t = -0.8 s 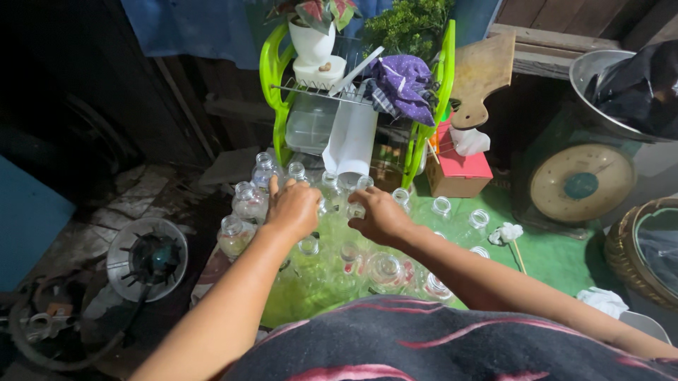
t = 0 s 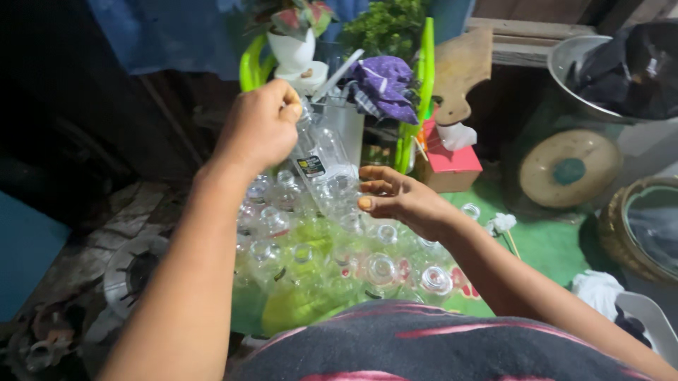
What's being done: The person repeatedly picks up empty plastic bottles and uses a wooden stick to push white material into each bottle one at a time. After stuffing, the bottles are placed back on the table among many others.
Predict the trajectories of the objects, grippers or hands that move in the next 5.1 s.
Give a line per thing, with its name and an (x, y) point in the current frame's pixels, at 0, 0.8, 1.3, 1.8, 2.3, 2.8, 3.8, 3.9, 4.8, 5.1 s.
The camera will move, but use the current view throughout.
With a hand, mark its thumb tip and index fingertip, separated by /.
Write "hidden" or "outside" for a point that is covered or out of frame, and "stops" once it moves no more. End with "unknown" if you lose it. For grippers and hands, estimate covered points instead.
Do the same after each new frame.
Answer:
clear plastic bottle with label: (323, 169) (547, 182) (533, 163) (528, 178) (541, 197) (557, 229) (598, 228) (597, 225) (584, 203) (577, 204)
crumpled white tissue: (499, 223) (499, 223) (499, 223) (486, 229) (514, 225) (568, 239) (627, 204) (617, 187) (618, 203) (609, 229)
left hand: (297, 108)/(293, 108) (547, 138)/(527, 149) (552, 162)/(528, 157) (549, 174)/(518, 165) (565, 193)/(533, 188) (589, 232)/(536, 212) (613, 199)/(581, 204) (613, 198)/(580, 201) (612, 183)/(549, 180) (609, 187)/(543, 186)
right hand: (363, 202)/(359, 173) (595, 205)/(529, 196) (525, 265)/(518, 262) (488, 248)/(484, 222) (518, 231)/(518, 229) (569, 247)/(567, 240) (649, 210)/(648, 197) (645, 197)/(643, 186) (638, 216)/(634, 208) (630, 243)/(621, 234)

